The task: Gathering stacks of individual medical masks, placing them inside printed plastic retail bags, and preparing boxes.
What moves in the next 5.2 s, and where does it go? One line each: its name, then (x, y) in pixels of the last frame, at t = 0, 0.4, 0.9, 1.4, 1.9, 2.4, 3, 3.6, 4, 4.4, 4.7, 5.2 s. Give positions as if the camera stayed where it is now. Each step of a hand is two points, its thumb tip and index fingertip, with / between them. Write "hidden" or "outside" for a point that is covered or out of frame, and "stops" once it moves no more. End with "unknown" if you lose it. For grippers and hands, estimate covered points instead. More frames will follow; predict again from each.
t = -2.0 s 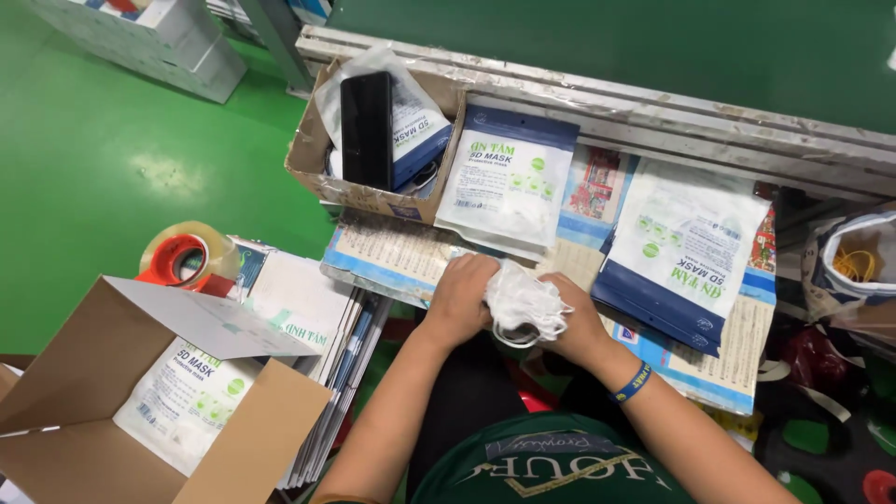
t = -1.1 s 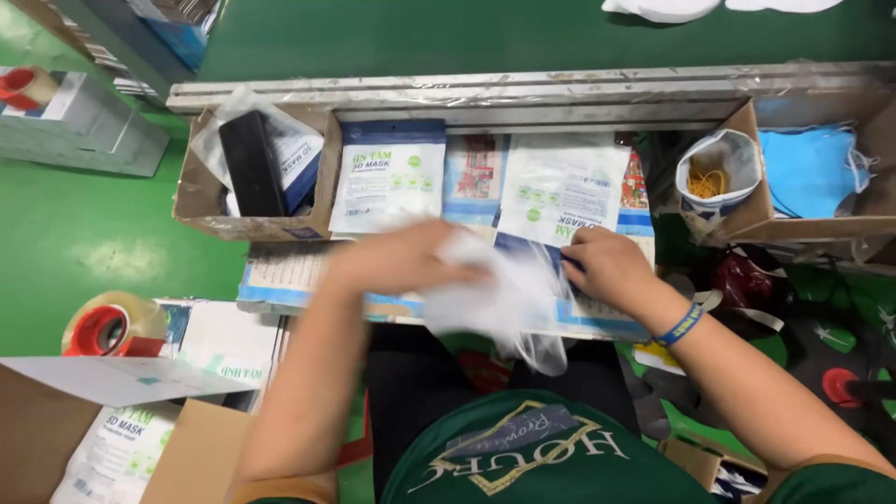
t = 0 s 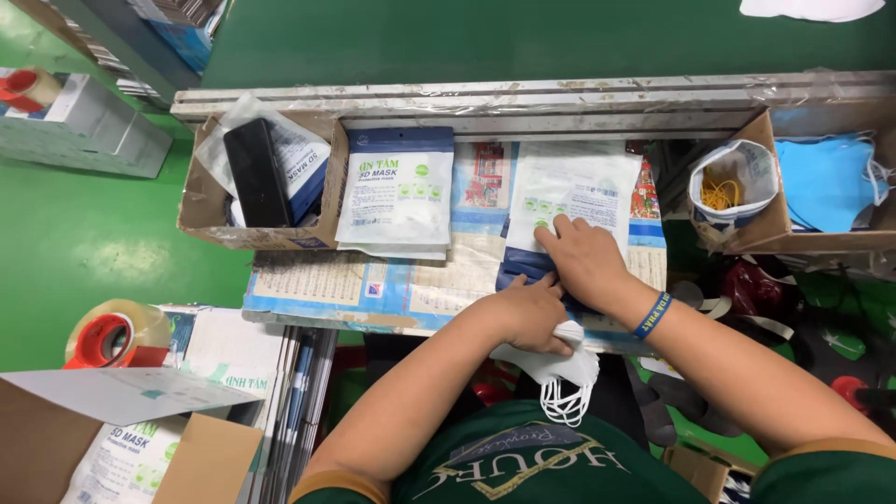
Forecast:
stack of white masks: (557, 367) (557, 329) (509, 274) hidden hidden hidden hidden hidden hidden hidden hidden hidden
white and blue printed mask bag: (571, 224) (577, 235) (582, 238) (529, 391) (545, 373) (475, 318) (395, 191) (402, 168) stops
stack of white masks: (812, 7) (812, 7) (812, 7) (812, 7) (812, 7) (812, 7) (812, 7) outside outside outside outside (537, 88)
left hand: (568, 361)/(569, 335) (538, 315)/(546, 305) (512, 243)/(510, 238) (548, 383)/(561, 366) (507, 378)/(492, 332) (437, 262)/(433, 261) (412, 207)/(396, 171) (410, 283)/(414, 266) (490, 74)/(462, 14) (503, 16)/(469, 6) (513, 19)/(519, 9) (474, 96)/(469, 84)
right hand: (562, 261)/(548, 238) (585, 242)/(565, 236) (528, 262)/(529, 224) (510, 393)/(486, 331) (545, 358)/(544, 354) (517, 248)/(516, 267) (423, 214)/(441, 193) (660, 10)/outside (530, 39)/(550, 27) (524, 21)/(535, 14) outside (531, 173)/(515, 152)

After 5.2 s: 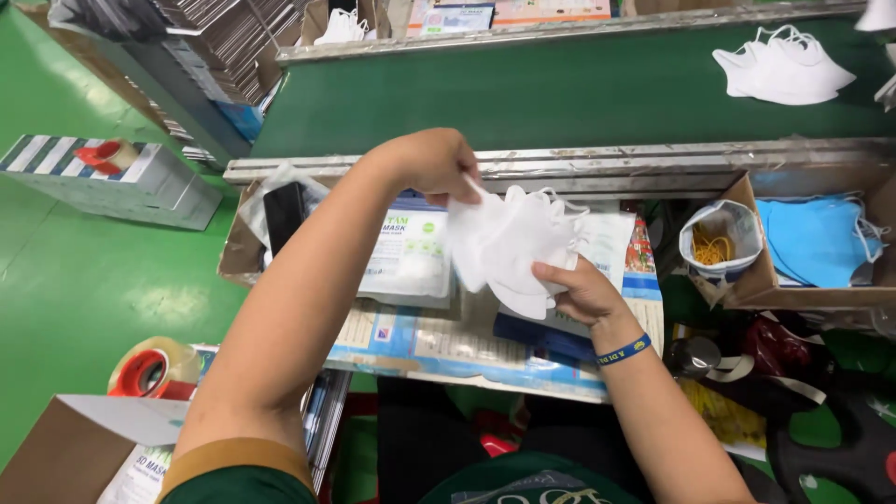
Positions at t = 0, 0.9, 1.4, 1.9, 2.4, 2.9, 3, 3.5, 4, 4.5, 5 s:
white and blue printed mask bag: (409, 248) (409, 248) (409, 248) (407, 281) (412, 261) stops
stack of white masks: (512, 246) (438, 369) (418, 372) (393, 356) (313, 394) (418, 382) (421, 399) (420, 412) (426, 398) (442, 401) (567, 463)
left hand: (479, 200)/(476, 187) (442, 385)/(436, 328) (447, 385)/(433, 342) (430, 362)/(422, 338) (376, 394)/(376, 373) (437, 397)/(421, 354) (438, 393)/(421, 352) (441, 386)/(434, 363) (439, 410)/(441, 361) (408, 384)/(423, 360) (561, 465)/(568, 442)
right hand: (536, 267)/(521, 243) (477, 377)/(468, 312) (459, 395)/(460, 327) (457, 283)/(463, 286) (447, 254)/(459, 242) (458, 388)/(454, 357) (460, 388)/(449, 356) (459, 395)/(445, 368) (459, 416)/(453, 390) (578, 375)/(577, 357) (563, 352)/(552, 335)

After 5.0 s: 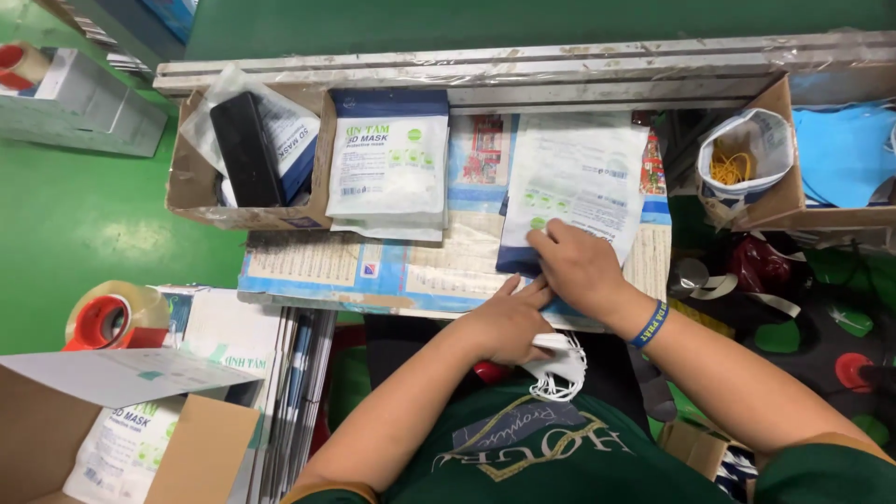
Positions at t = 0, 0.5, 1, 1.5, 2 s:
stack of white masks: (556, 364) (527, 297) (472, 275) hidden hidden
white and blue printed mask bag: (574, 199) (582, 264) (550, 261) (565, 392) (544, 358)
left hand: (547, 367)/(554, 345) (511, 284)/(528, 257) (501, 277)/(511, 253) (561, 416)/(563, 416) (496, 348)/(485, 346)
right hand: (552, 259)/(540, 241) (572, 261)/(558, 247) (499, 305)/(492, 257) (544, 395)/(524, 351) (528, 332)/(524, 324)

